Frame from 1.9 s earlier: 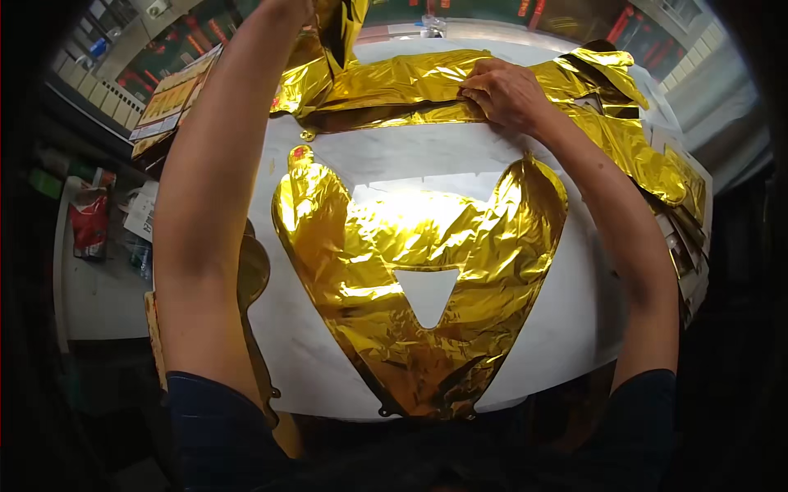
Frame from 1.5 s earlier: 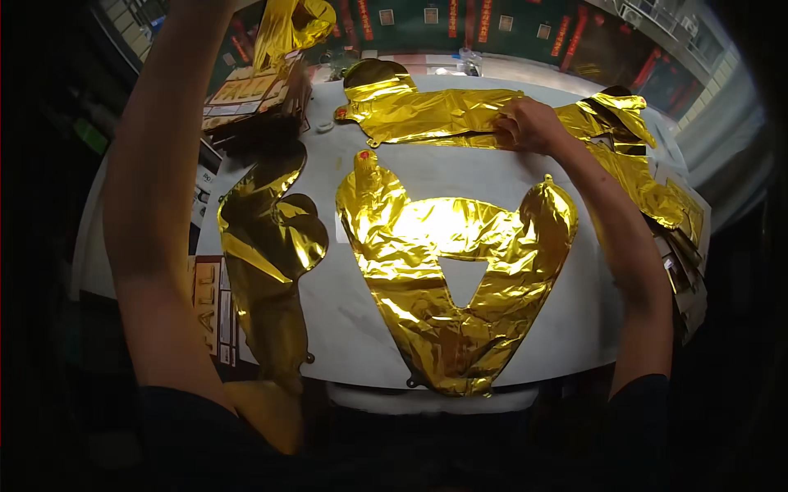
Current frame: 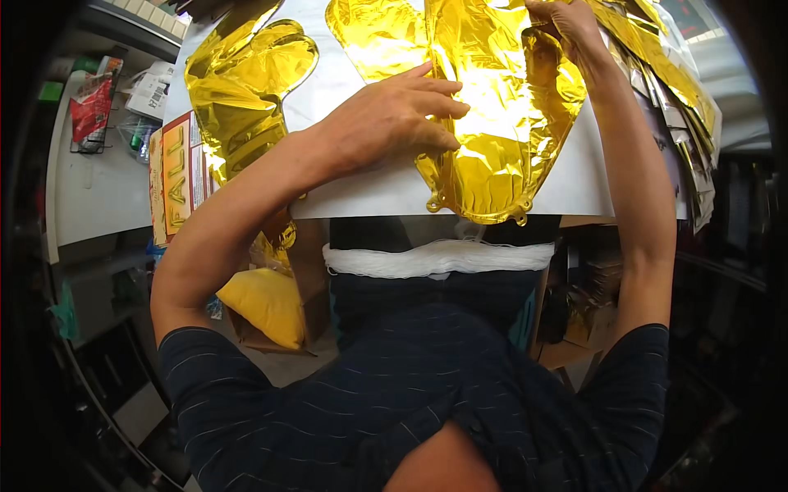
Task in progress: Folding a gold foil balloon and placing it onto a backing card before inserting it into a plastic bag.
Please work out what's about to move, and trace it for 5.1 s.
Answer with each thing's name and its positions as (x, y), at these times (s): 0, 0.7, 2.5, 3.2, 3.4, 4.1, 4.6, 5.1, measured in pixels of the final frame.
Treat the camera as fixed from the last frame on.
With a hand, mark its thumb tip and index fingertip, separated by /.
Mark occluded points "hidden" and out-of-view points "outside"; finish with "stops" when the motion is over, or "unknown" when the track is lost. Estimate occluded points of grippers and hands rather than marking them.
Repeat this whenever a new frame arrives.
gold foil letter L balloon: (486, 96) (488, 85) (297, 116) stops
gold foil letter F balloon: (240, 108) (240, 108) (265, 89) (271, 92) (275, 76) (304, 53) outside hidden
left hand: (428, 142)/(450, 144) (458, 155)/(461, 82) (249, 179)/(247, 166) (236, 158)/(237, 141) (238, 131)/(234, 128) (244, 98)/(226, 92) (263, 66)/(243, 55) outside
right hand: (533, 2)/(536, 5) (525, 5)/(531, 3) (272, 175)/(273, 153) (250, 149)/(270, 132) (250, 132)/(276, 120) (255, 52)/(284, 58) unknown

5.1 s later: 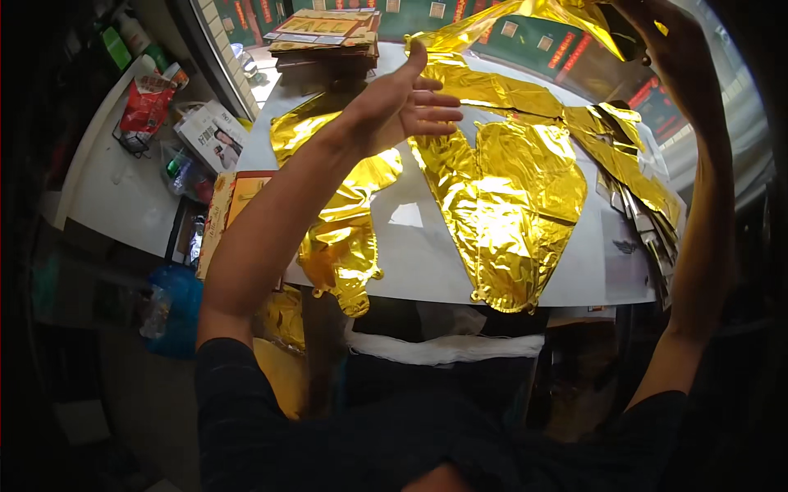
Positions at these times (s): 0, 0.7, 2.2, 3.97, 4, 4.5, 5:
gold foil letter F balloon: (529, 12) (532, 200) (523, 211) (515, 214) (515, 215) (524, 231) (524, 231)
left hand: (419, 39)/(440, 89) (482, 119)/(481, 122) (487, 127)/(476, 115) (479, 118)/(476, 109) (479, 117)/(476, 108) (452, 103)/(440, 89) (421, 145)/(392, 138)
right hand: outside/(611, 2) (530, 285)/(528, 267) (492, 313)/(489, 297) (505, 201)/(504, 179) (502, 199)/(502, 176) (495, 205)/(497, 184) (494, 203)/(497, 186)

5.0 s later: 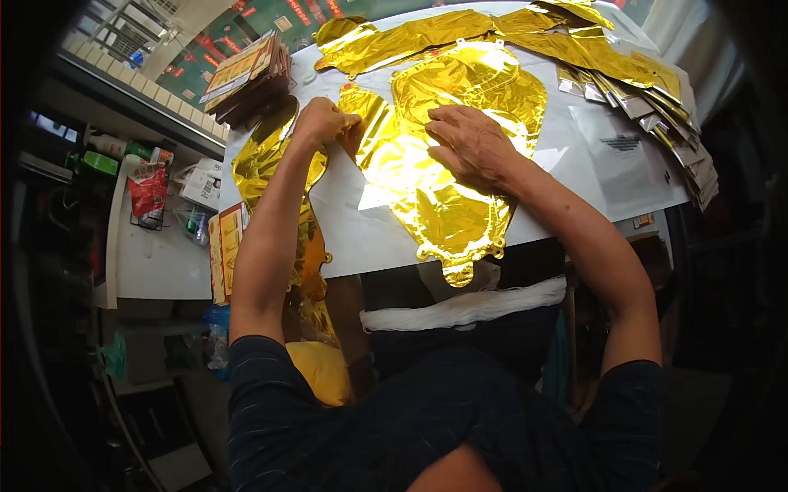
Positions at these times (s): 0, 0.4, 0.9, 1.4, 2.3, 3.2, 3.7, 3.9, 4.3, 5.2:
gold foil letter A balloon: (400, 160) (392, 160) (397, 158) (415, 147) (426, 151) (449, 157) (449, 163) (449, 164) (454, 164) (474, 157)
left hand: (362, 122)/(338, 126) (343, 121)/(322, 125) (376, 110)/(371, 102) (364, 146)/(371, 126) (415, 170)/(414, 127) (419, 175)/(423, 129) (423, 212)/(423, 150) (420, 236)/(427, 178) (430, 155)/(418, 109) (429, 163)/(423, 119)
right hand: (435, 150)/(435, 131) (431, 152)/(432, 134) (432, 150)/(432, 132) (432, 150)/(431, 132) (436, 150)/(433, 132) (435, 115)/(431, 92) (435, 138)/(431, 114) (434, 136)/(433, 114) (432, 142)/(428, 117) (510, 65)/(528, 78)

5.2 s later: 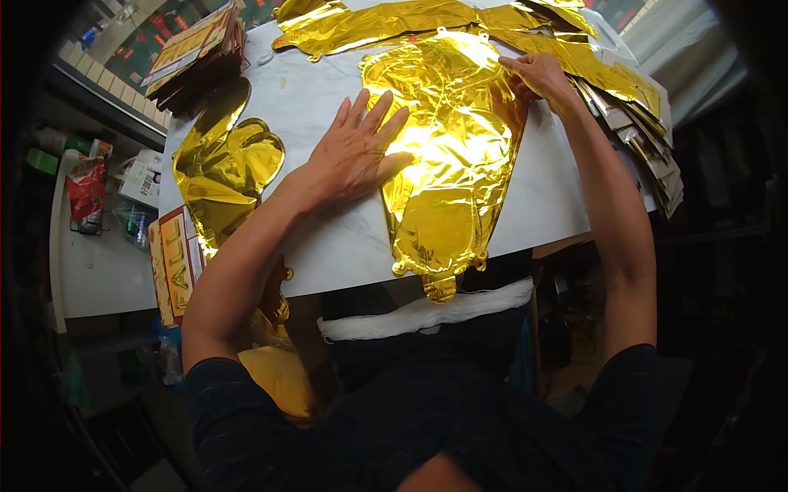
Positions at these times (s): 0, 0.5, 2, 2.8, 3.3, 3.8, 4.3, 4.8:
gold foil letter A balloon: (446, 154) (454, 153) (455, 154) (431, 149) (430, 151) (425, 154) (428, 162) (430, 175)
gold foil letter F balloon: (443, 178) (443, 178) (443, 178) (430, 184) (431, 186) (430, 188) (431, 191) (432, 201)
right hand: (498, 62)/(513, 78) (494, 47)/(505, 54) (497, 66)/(509, 74) (488, 109)/(474, 87) (451, 129)/(442, 99) (444, 134)/(439, 104) (440, 129)/(434, 101) (478, 225)/(463, 184)

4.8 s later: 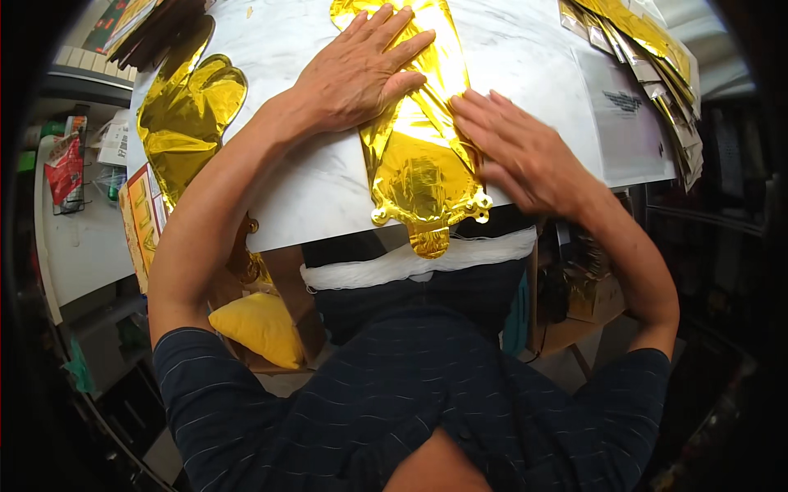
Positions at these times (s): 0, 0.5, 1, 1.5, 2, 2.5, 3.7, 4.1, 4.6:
gold foil letter A balloon: (421, 105) (428, 92) (419, 90) (418, 92) (423, 96) (421, 93) (416, 92) (394, 82) (395, 82)
gold foil letter F balloon: (421, 135) (426, 129) (419, 129) (421, 133) (425, 140) (421, 131) (412, 133) (391, 122) (391, 123)
left hand: (414, 75)/(430, 29) (426, 83)/(434, 35) (426, 44)/outside (434, 59)/(428, 6) (442, 63)/(434, 9) unknown
right hand: (478, 167)/(461, 117) (451, 70)/(450, 21) (444, 75)/(445, 31) (447, 33)/outside outside (489, 267)/(467, 181) (439, 54)/(431, 20) (436, 52)/(425, 21) (429, 52)/(421, 20)

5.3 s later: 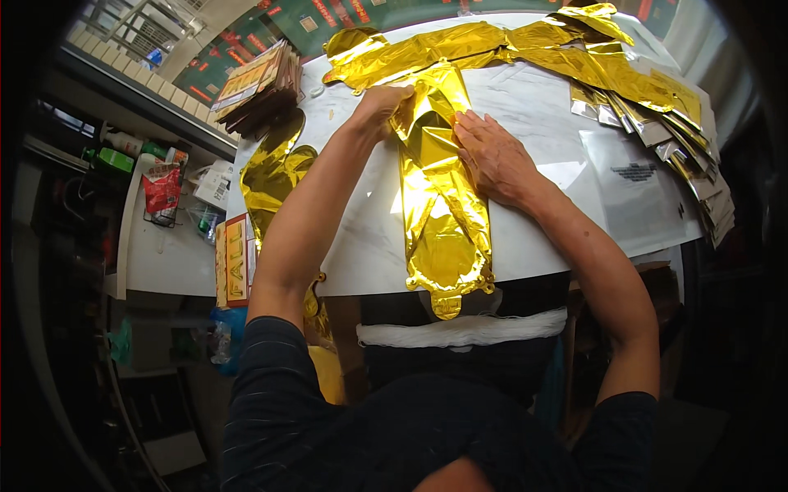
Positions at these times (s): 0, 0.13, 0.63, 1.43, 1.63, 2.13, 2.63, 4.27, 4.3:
left hand: (420, 88)/(421, 95) (410, 93)/(415, 97) (408, 106)/(407, 111) (424, 76)/(427, 79) (431, 91)/(430, 91) (459, 90)/(435, 111) (443, 110)/(433, 105) (428, 161)/(441, 147) (430, 161)/(442, 148)
right hand: (468, 152)/(465, 128) (467, 151)/(464, 126) (464, 151)/(462, 127) (466, 153)/(462, 127) (463, 154)/(462, 127) (462, 149)/(461, 126) (461, 151)/(461, 127) (522, 219)/(504, 210) (520, 217)/(503, 208)

